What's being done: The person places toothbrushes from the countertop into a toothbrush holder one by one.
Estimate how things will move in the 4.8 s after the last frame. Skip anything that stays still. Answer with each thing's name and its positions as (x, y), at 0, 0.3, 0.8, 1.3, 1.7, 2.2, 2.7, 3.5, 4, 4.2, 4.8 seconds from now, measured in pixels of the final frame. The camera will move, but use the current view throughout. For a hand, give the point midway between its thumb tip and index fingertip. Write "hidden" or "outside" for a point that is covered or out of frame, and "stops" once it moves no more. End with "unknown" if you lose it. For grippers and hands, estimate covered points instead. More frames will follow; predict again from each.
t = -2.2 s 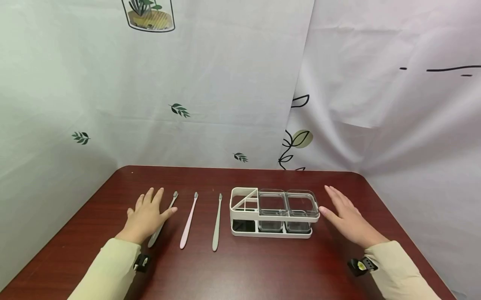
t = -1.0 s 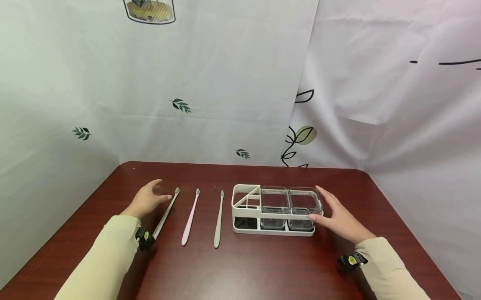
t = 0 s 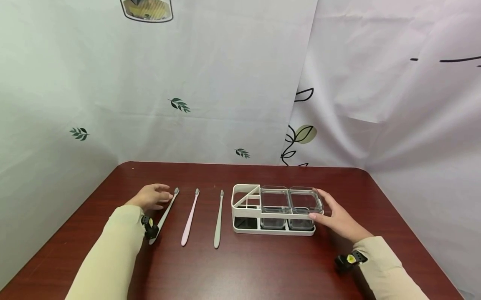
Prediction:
grey toothbrush: (165, 215) (165, 215) (165, 214) (166, 214) (167, 214) (159, 212) (167, 201) (185, 189) (200, 183) (208, 180) (227, 173)
left hand: (164, 195) (165, 196) (166, 198) (168, 201) (168, 202) (160, 197) (165, 181) (180, 166) (192, 158) (198, 154) (212, 148)

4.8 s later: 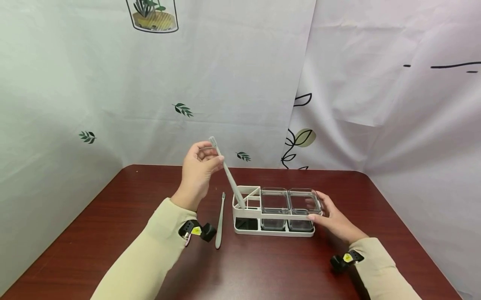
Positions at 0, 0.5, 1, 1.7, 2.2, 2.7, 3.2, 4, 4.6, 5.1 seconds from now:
grey toothbrush: (228, 173) (241, 174) (248, 185) (254, 197) (256, 199) stops
left hand: (214, 151) (228, 155) (240, 167) (251, 181) (255, 184) (257, 186) (259, 185) (256, 184) (243, 179) (224, 171)

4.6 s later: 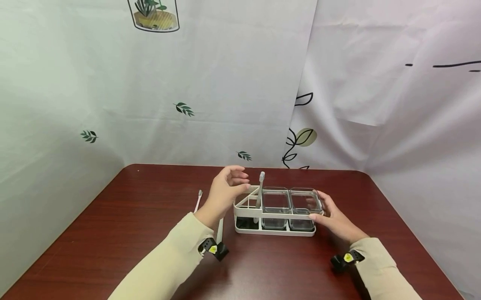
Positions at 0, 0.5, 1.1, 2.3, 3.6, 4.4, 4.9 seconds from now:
left hand: (244, 179) (225, 170) (207, 169) (191, 184) (193, 200) (195, 203) (196, 202)

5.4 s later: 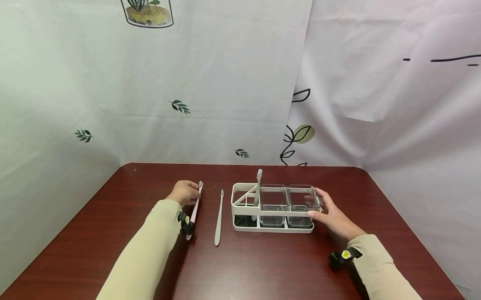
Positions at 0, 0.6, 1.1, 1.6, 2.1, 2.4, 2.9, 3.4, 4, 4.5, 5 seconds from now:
pink toothbrush: (195, 210) (197, 202) (201, 199) (208, 194) (218, 187) (222, 182) (227, 177) (233, 175) (245, 182) (248, 188) (249, 193)
left hand: (195, 195) (193, 183) (195, 176) (202, 171) (204, 164) (204, 161) (208, 160) (219, 160) (236, 168) (243, 174) (245, 180)

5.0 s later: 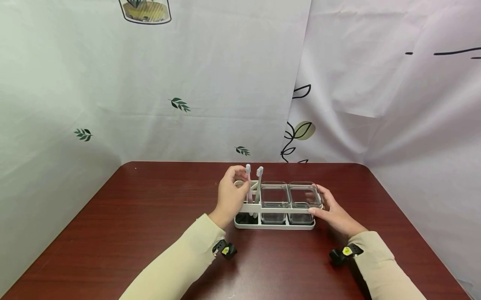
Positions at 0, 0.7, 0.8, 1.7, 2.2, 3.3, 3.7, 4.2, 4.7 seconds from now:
left hand: (245, 177) (246, 180) (246, 180) (245, 180) (238, 178) (213, 177) (215, 183) (215, 188) (217, 195)

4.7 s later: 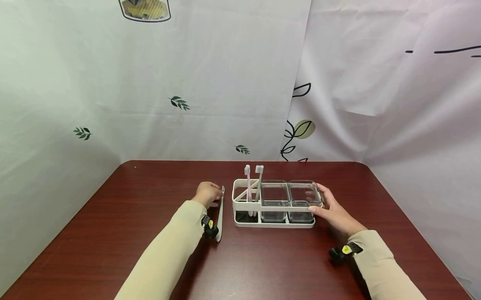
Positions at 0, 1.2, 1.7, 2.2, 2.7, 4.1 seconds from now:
pale green toothbrush: (221, 214) (220, 214) (221, 213) (219, 212) (217, 209) (211, 195)
left hand: (217, 194) (219, 198) (220, 198) (218, 194) (216, 189) (200, 170)

